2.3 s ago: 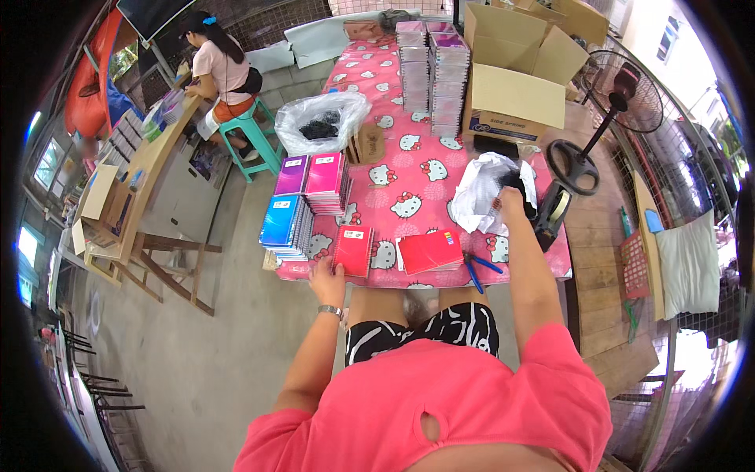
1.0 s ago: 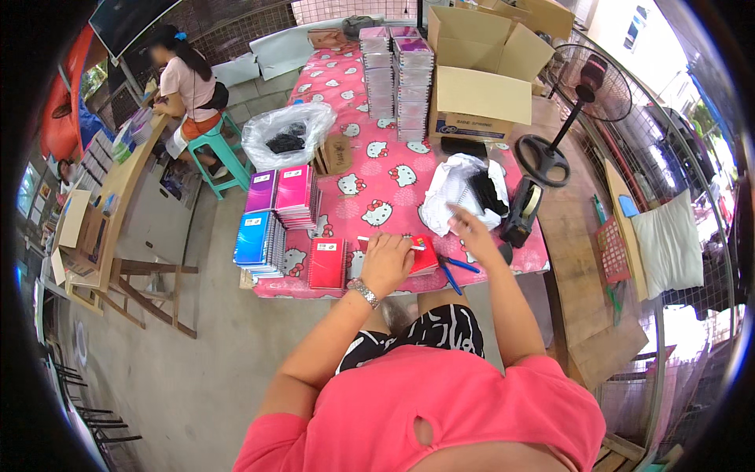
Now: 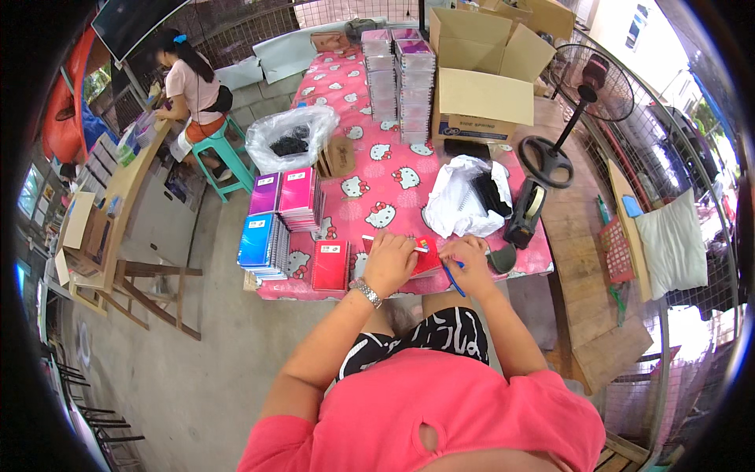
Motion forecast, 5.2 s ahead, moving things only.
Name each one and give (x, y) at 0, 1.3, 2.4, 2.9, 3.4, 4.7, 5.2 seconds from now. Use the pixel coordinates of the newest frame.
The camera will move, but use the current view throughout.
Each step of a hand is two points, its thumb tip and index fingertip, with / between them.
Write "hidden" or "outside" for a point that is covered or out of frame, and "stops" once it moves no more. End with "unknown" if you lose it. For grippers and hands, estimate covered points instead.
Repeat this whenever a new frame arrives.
blue-handled pliers: (451, 275) (451, 275) (451, 275) (451, 275) (451, 275) (402, 264) (400, 268)
dark green pad: (503, 258) (458, 240) (437, 241) (420, 234) (426, 232) (503, 253) (503, 253)
red pocket notebook: (413, 254) (409, 254) (409, 254) (405, 259) (409, 260) (410, 242) (388, 231)
thin black spiral coil: (434, 251) (403, 250) (409, 250) (407, 247) (413, 249) (410, 231) (388, 226)
left hand: (414, 254)/(411, 246) (418, 264)/(413, 251) (418, 264)/(408, 244) (388, 249)/(387, 235) (397, 250)/(394, 236) (382, 247)/(382, 239) (360, 245)/(360, 235)
right hand: (447, 260)/(442, 250) (467, 251)/(456, 240) (439, 247)/(424, 237) (429, 237)/(414, 231) (430, 237)/(416, 231) (402, 275)/(409, 247) (404, 269)/(398, 259)

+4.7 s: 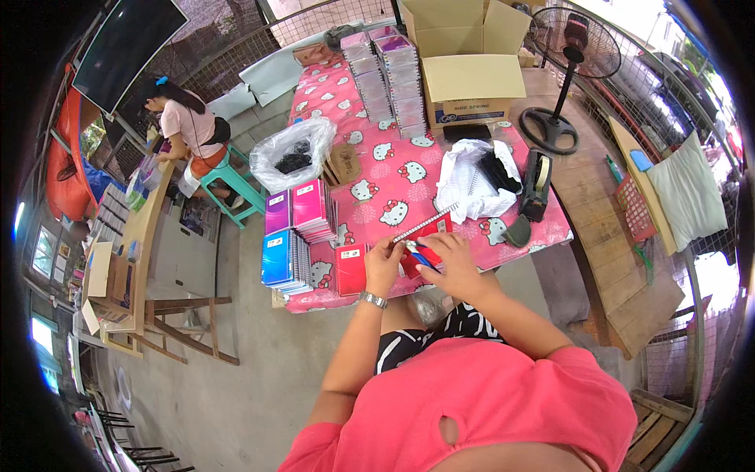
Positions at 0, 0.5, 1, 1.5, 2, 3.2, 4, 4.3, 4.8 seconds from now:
blue-handled pliers: (420, 256) (420, 261) (479, 252) stops
dark green pad: (517, 232) (517, 232) (517, 232) (517, 232) (517, 232) (517, 232) (517, 232) (509, 229) (455, 233)
red pocket notebook: (426, 234) (404, 226) (352, 270) (355, 266) stops
thin black spiral coil: (425, 223) (402, 222) (364, 270) (366, 266) (370, 266) hidden hidden hidden hidden
thin black spiral coil: hidden hidden hidden hidden (455, 191) (449, 237) (430, 239) stops
left hand: (400, 243)/(399, 236) (377, 245)/(376, 235) (355, 248)/(349, 239) (353, 274)/(341, 252) (436, 262)/(432, 248) (431, 240)/(426, 232) (438, 244)/(439, 233) (431, 244)/(428, 234) (431, 252)/(423, 239)
right hand: (422, 267)/(424, 238) (424, 261)/(417, 253) (465, 219)/(468, 208) (467, 182)/(471, 176) (470, 204)/(464, 193) (462, 246)/(453, 231) (478, 225)/(478, 217) (498, 238)/(504, 225) (457, 236)/(448, 235)

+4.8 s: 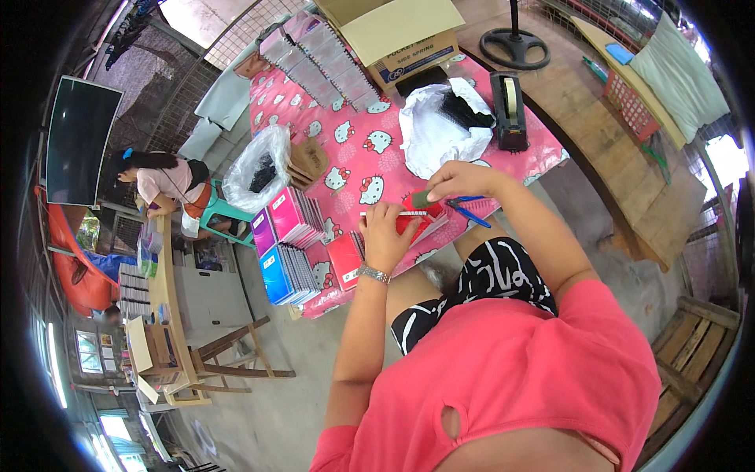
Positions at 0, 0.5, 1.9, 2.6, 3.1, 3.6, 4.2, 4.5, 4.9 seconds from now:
blue-handled pliers: (464, 208) (464, 208) (464, 208) (467, 206) (395, 242) (397, 238) (464, 207) stops
dark green pad: (425, 199) (408, 203) (423, 174) (500, 171) stops
red pocket notebook: (409, 219) (404, 220) (410, 218) (398, 210) (397, 209) (380, 210) (346, 260) stops
thin black spiral coil: (408, 212) (404, 212) (407, 207) (396, 202) (394, 201) (376, 206) (362, 256) (362, 256) hidden
left hand: (416, 222)/(403, 211) (413, 221)/(397, 208) (397, 216)/(384, 206) (379, 222)/(371, 214) (376, 228)/(372, 221) (365, 236)/(361, 230) (339, 283)/(329, 282) (344, 284)/(334, 284) (384, 247)/(373, 239)
right hand: (434, 198)/(427, 199) (423, 199)/(406, 194) (430, 188)/(434, 181) (471, 221)/(466, 196) (406, 253)/(394, 222) (403, 242)/(397, 228) (449, 133)/(452, 126) (459, 122)/(460, 117) (458, 119)/(458, 116)

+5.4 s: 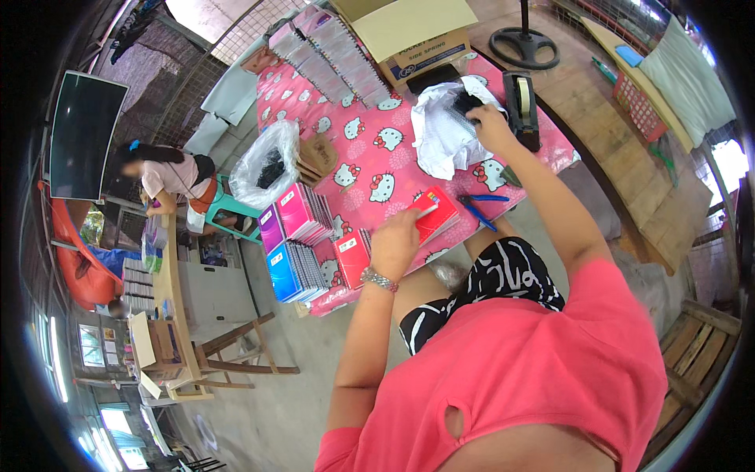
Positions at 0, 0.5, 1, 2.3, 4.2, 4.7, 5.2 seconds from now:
blue-handled pliers: (477, 205) (477, 205) (477, 205) (477, 205) (477, 205) (470, 207) (407, 241)
dark green pad: (511, 176) (511, 176) (511, 176) (436, 203) (505, 174) (523, 170) (523, 170)
red pocket notebook: (429, 212) (424, 217) (420, 219) (413, 227) (411, 217) (410, 207) (415, 203)
thin black spiral coil: (461, 118) (442, 205) (428, 213) (414, 222) (403, 207) (401, 199) (405, 201)
left hand: (414, 230)/(416, 217) (416, 222)/(407, 215) (421, 221)/(414, 209) (423, 228)/(410, 218) (394, 220)/(386, 216) (388, 223)/(385, 217) (391, 230)/(387, 219)
right hand: (473, 126)/(464, 118) (449, 208)/(442, 198) (446, 213)/(441, 203) (436, 207)/(428, 210) (498, 186)/(502, 172) (473, 223)/(474, 195) (422, 254)/(414, 225)

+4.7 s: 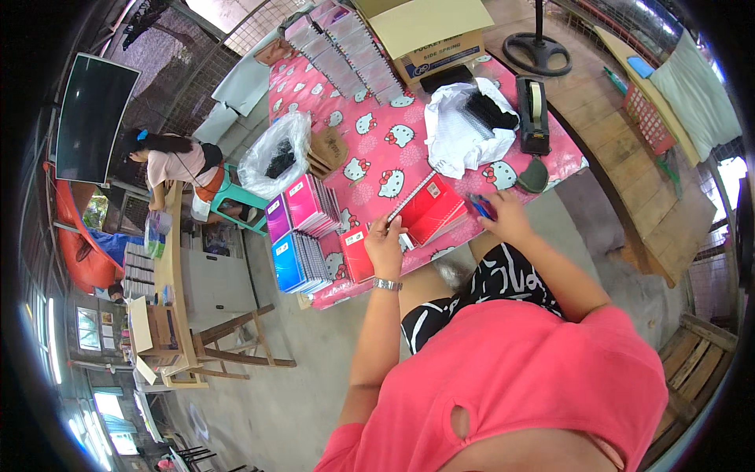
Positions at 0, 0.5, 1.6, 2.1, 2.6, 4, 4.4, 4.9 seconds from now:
blue-handled pliers: (480, 208) (420, 235) (499, 203) stops
dark green pad: (532, 176) (532, 176) (532, 176) (532, 176) (532, 176) (532, 176) (532, 176) (457, 202)
red pocket notebook: (421, 203) (426, 200) (364, 251) stops
thin black spiral coil: (412, 196) (416, 198) (379, 247) (375, 249) (375, 249) hidden hidden hidden
thin black spiral coil: hidden hidden hidden hidden (455, 151) (450, 205) (426, 213) (429, 215)
left hand: (397, 219)/(394, 213) (400, 226)/(397, 215) (361, 254)/(347, 238) (360, 258)/(345, 244) (430, 239)/(435, 223) (441, 213)/(437, 198) (438, 218)/(434, 208) (439, 224)/(427, 210)
right hand: (481, 224)/(484, 197) (430, 251)/(424, 221) (468, 135)/(471, 128) (478, 113)/(476, 109) (467, 166)/(461, 156) (457, 210)/(452, 196) (497, 181)/(497, 166) (465, 206)/(455, 204)

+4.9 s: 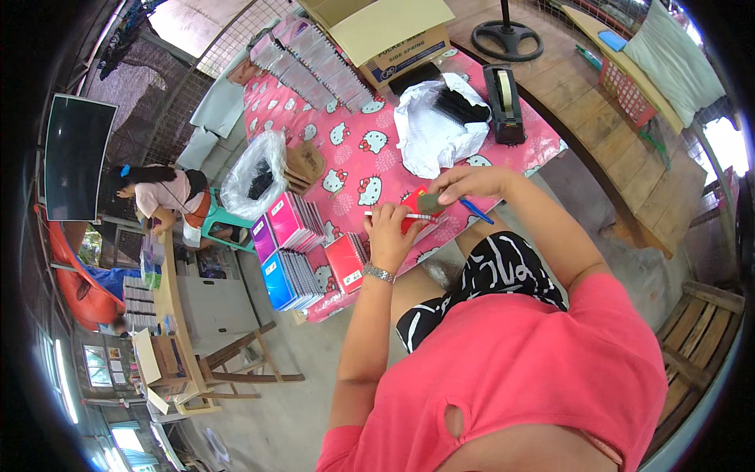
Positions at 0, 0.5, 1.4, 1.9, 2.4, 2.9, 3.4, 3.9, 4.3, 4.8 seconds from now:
blue-handled pliers: (472, 208) (472, 208) (472, 208) (472, 208) (464, 205) (438, 212) (402, 236) (416, 242) (464, 191) (470, 198)
dark green pad: (431, 202) (423, 200) (405, 193) (425, 172) (504, 164) (504, 164) (504, 164) (504, 164) (504, 164) hidden
red pocket notebook: (410, 218) (411, 218) (411, 222) (415, 217) (405, 207) (409, 203) (411, 207) (407, 202) (343, 261) (346, 260)
thin black spiral coil: (410, 216) (413, 213) (412, 212) (411, 205) (394, 198) (401, 197) (403, 201) (399, 198) (362, 256) (361, 256)
left hand: (421, 223)/(408, 211) (424, 223)/(407, 209) (402, 220)/(390, 208) (400, 214)/(389, 205) (380, 215)/(373, 210) (386, 216)/(378, 212) (384, 223)/(382, 217) (382, 229)/(380, 222) (332, 275)/(325, 275) (342, 284)/(333, 283)
right hand: (444, 204)/(435, 203) (438, 205)/(423, 198) (418, 197)/(406, 197) (438, 183)/(437, 178) (476, 212)/(473, 188) (454, 225)/(453, 191) (418, 250)/(405, 219) (409, 245)/(405, 236) (465, 197)/(465, 178) (461, 121)/(461, 115)

